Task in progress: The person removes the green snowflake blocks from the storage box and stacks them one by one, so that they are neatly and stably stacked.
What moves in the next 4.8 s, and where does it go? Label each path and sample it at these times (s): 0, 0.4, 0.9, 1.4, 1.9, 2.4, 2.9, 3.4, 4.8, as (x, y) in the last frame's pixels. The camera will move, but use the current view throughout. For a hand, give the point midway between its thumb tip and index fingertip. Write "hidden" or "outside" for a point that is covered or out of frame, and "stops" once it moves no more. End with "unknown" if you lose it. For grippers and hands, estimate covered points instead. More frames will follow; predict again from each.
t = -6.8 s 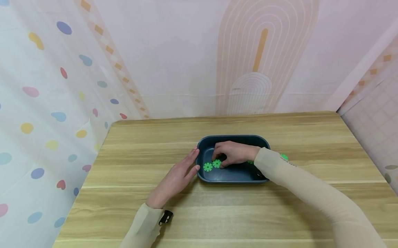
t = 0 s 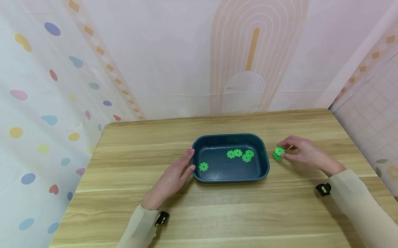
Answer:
right hand: (269, 151) (270, 152) (268, 154) (267, 155) (266, 155) (267, 155) (266, 155) (267, 155) (250, 144)

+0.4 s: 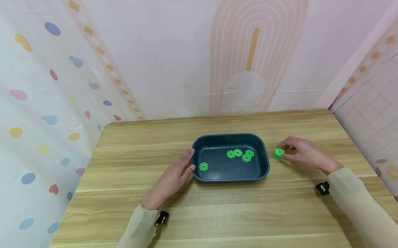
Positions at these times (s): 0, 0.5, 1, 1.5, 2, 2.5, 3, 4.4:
right hand: (270, 152) (268, 154) (267, 155) (266, 155) (267, 155) (266, 155) (267, 155) (250, 144)

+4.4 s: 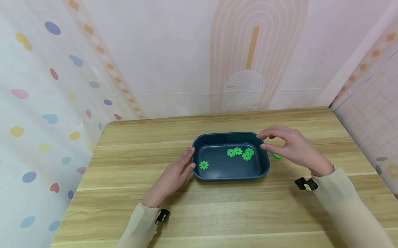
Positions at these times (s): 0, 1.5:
right hand: (250, 142) (199, 151)

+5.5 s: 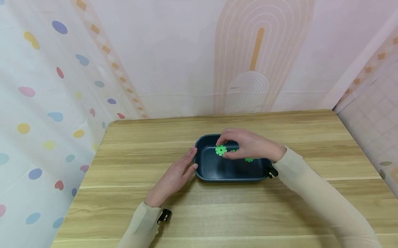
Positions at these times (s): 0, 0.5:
green snowflake block: (221, 150) (232, 148)
right hand: (211, 152) (222, 149)

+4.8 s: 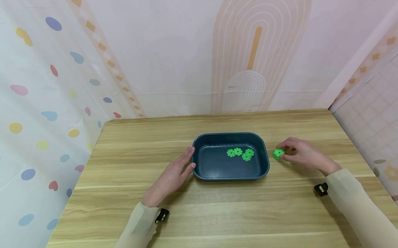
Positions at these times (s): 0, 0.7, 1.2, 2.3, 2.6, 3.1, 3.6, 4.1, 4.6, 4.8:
right hand: (269, 153) (268, 154) (267, 154) (267, 155) (269, 150) (260, 142) (241, 148) (228, 153) (222, 154) (221, 155)

